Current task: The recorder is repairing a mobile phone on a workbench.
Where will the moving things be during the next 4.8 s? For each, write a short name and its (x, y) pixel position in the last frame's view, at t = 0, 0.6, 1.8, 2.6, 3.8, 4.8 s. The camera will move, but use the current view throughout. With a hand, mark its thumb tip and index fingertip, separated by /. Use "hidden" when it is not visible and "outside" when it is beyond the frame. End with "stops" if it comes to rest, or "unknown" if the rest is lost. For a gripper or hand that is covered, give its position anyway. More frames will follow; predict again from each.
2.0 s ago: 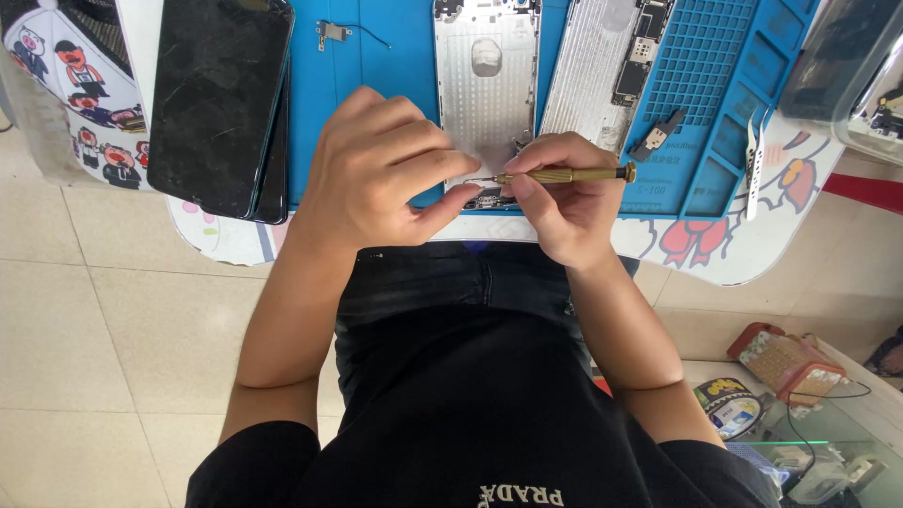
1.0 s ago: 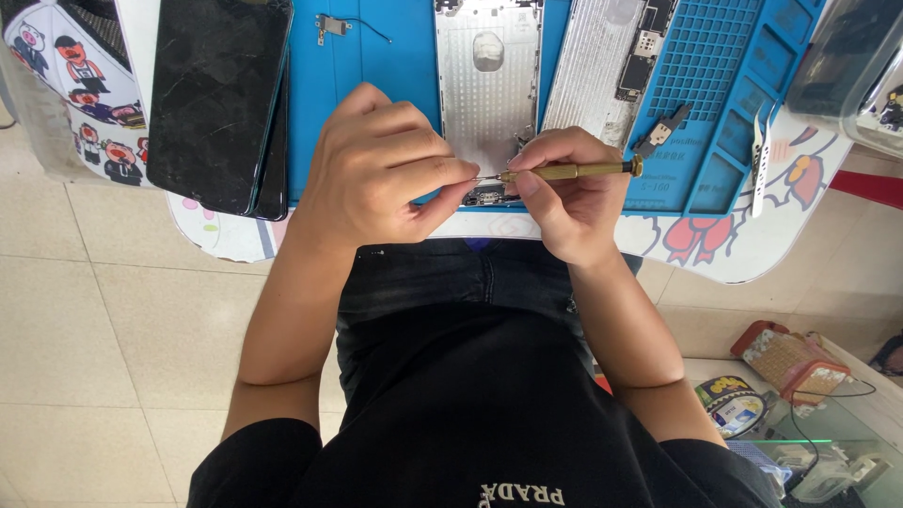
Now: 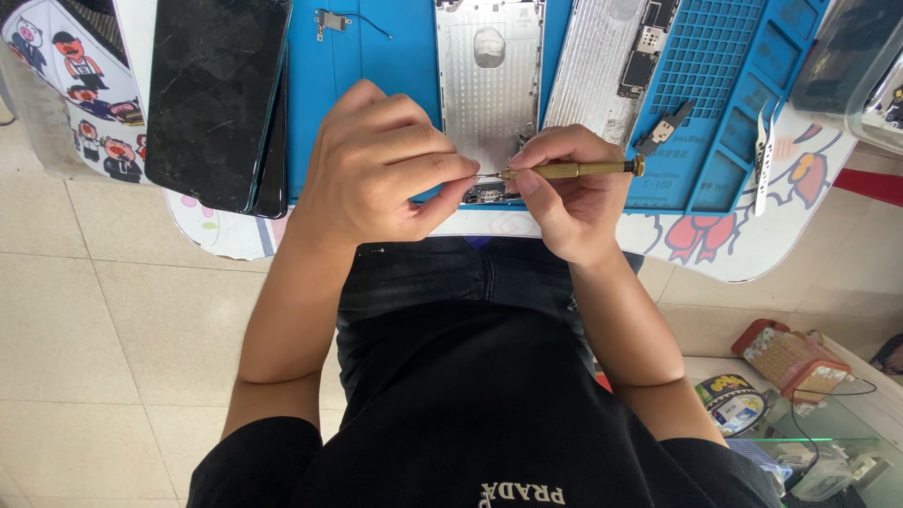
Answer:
gold precision screwdriver: (570, 169) (570, 168) (542, 222) (532, 222) (500, 231) hidden
left hand: (471, 173)/(465, 173) (478, 183)/(468, 168) (443, 160)/(452, 162) (441, 165)/(453, 165) (485, 222)/(481, 209) (411, 188)/(416, 167)
right hand: (524, 172)/(527, 162) (523, 169)/(527, 163) (485, 198)/(496, 195) (467, 208)/(493, 199) (471, 259)/(493, 177) (465, 241)/(482, 243)

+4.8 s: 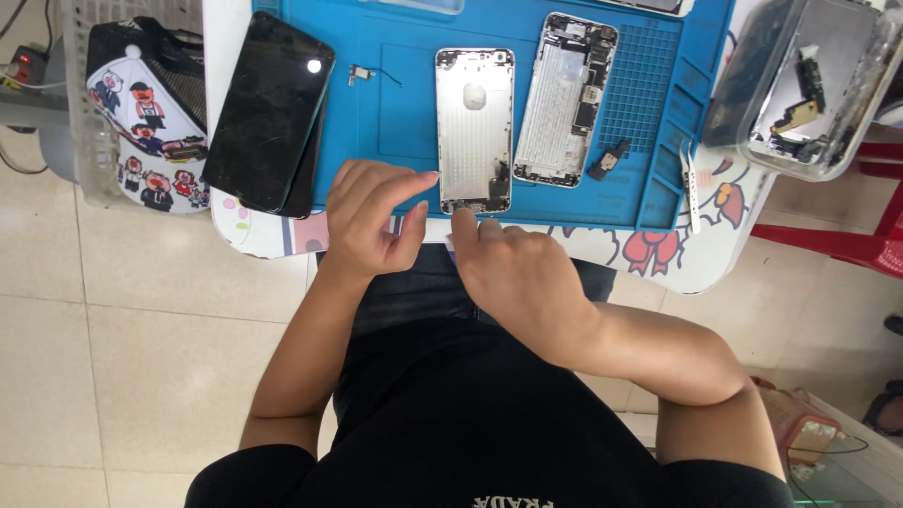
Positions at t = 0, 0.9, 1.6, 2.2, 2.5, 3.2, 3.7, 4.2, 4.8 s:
gold precision screwdriver: hidden hidden hidden (681, 160) (651, 154) (631, 150) (633, 148) (636, 165) (636, 165)
empty silver phone housing: (476, 130) (475, 136) (474, 135) (464, 129) (461, 118) (466, 125) stops
small black speaker module: (610, 159) (610, 159) (610, 159) (610, 159) (610, 159) (610, 159) (604, 158) (606, 154) (568, 170)
left hand: (423, 196)/(428, 177) (432, 197)/(440, 178) (437, 199)/(445, 180) (434, 190)/(444, 176) (462, 188)/(476, 176) (470, 182)/(496, 166) (471, 184)/(495, 161) (473, 186)/(490, 159) (454, 188)/(488, 157)
right hand: (463, 243)/(478, 243) (469, 234)/(484, 221) (487, 236)/(492, 229) (663, 201)/(687, 159) (592, 195)/(626, 149) (573, 188)/(613, 148) (576, 185)/(610, 154) (574, 185)/(625, 143) (555, 194)/(596, 156)

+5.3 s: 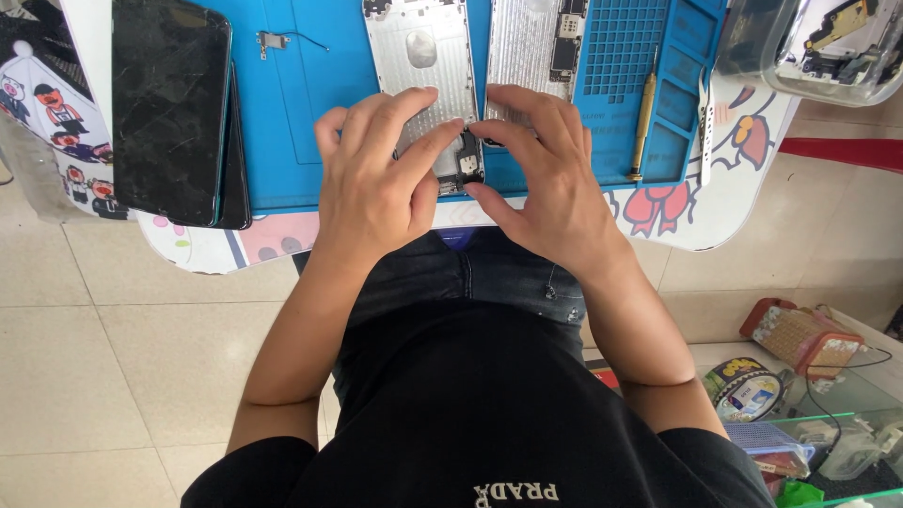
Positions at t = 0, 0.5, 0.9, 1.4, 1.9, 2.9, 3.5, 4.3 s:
gold precision screwdriver: (645, 119) (645, 119) (645, 119) (645, 119) (645, 119) (645, 119) (645, 119) (575, 180)
left hand: (422, 165)/(455, 124) (450, 179)/(460, 140) (436, 209)/(454, 191) (426, 231)/(446, 216) (438, 204)/(464, 176) (446, 198)/(462, 172) stops
right hand: (469, 193)/(476, 130) (478, 189)/(498, 127) (472, 205)/(469, 182) (462, 212)/(460, 179) (465, 211)/(467, 184) (470, 208)/(472, 184) (485, 213)/(507, 180) (553, 168)/(564, 161)

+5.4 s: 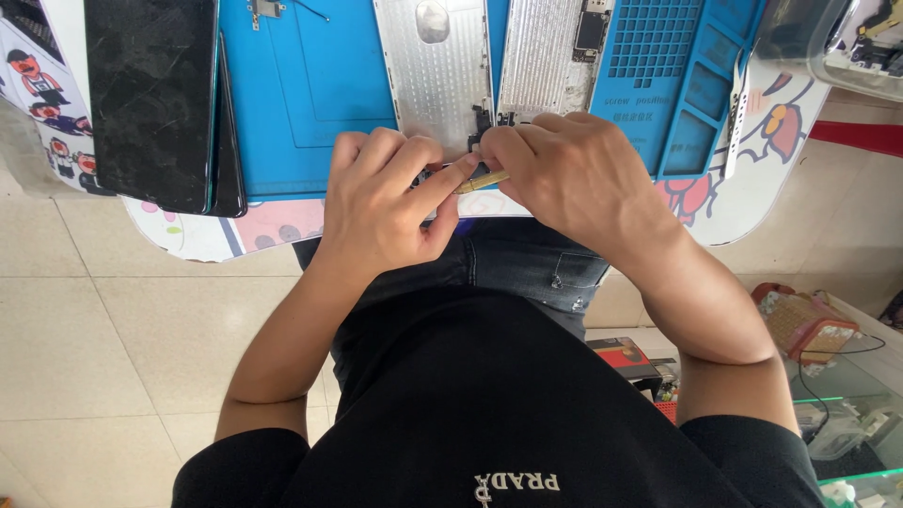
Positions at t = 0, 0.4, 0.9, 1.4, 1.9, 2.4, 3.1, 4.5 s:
gold precision screwdriver: (494, 178) (569, 168) (614, 161) (622, 174) (620, 176) (611, 176) (588, 186) (621, 172)
empty silver phone housing: (437, 66) (437, 66) (444, 60) (454, 61) (461, 64) (477, 61) stops
small black speaker module: (480, 141) (485, 137) (503, 140) (516, 142) stops
left hand: (452, 185)/(471, 161) (450, 186)/(470, 156) (460, 190)/(478, 159) (456, 195)/(477, 162) (477, 171)/(479, 168) (524, 181)/(531, 169) (525, 207)/(517, 173) (531, 177)/(520, 161)
right hand: (492, 170)/(506, 155) (560, 167)/(567, 151) (583, 181)/(607, 143) (611, 173)/(623, 156) (602, 177)/(612, 160) (593, 174)/(602, 160) (568, 190)/(569, 172) (633, 177)/(607, 160)

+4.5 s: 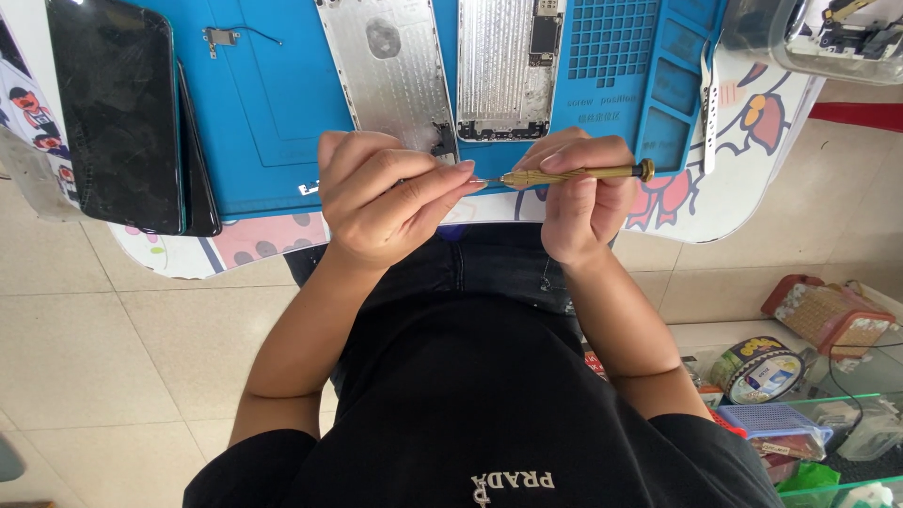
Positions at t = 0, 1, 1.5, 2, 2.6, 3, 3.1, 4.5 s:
gold precision screwdriver: (571, 175) (569, 166) (569, 166) (567, 158) (553, 164) (535, 172) (540, 176) (548, 190)
left hand: (486, 184)/(469, 169) (488, 186)/(466, 161) (484, 183)/(468, 171) (401, 191)/(431, 172) (409, 195)/(432, 174) stops
right hand: (584, 179)/(562, 163) (578, 169)/(557, 154) (579, 167)/(556, 155) (564, 157)/(554, 146) (530, 167)/(539, 152) (516, 169)/(505, 163) (521, 169)/(514, 159) (506, 188)/(514, 173)

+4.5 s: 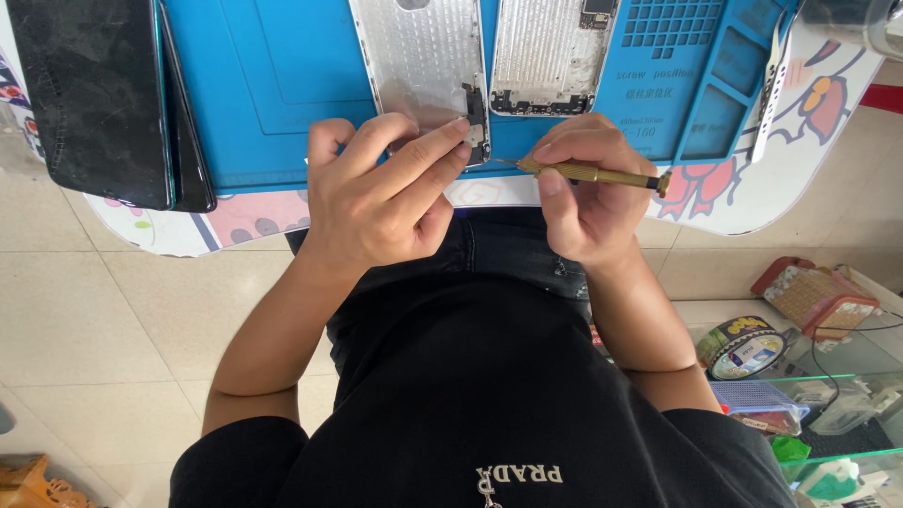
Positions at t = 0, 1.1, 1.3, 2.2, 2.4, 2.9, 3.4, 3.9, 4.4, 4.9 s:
gold precision screwdriver: (587, 174) (564, 154) (559, 156) (527, 173) (508, 172) (487, 176) (487, 177) (487, 177) (564, 169) (555, 166)
left hand: (427, 176)/(461, 147) (426, 180)/(460, 149) (430, 184)/(460, 149) (433, 180)/(456, 151) (434, 176)/(457, 150) (430, 183)/(455, 154) (432, 182)/(455, 153) (425, 184)/(452, 153) (422, 180)/(448, 155) (403, 158)/(428, 138)
right hand: (539, 169)/(548, 152) (511, 146)/(517, 146) (507, 145)/(517, 145) (490, 168)/(518, 153) (503, 185)/(533, 169) (489, 205)/(510, 171) (509, 199)/(520, 208) (487, 189)/(522, 194) (549, 161)/(573, 151) (542, 162)/(559, 154)

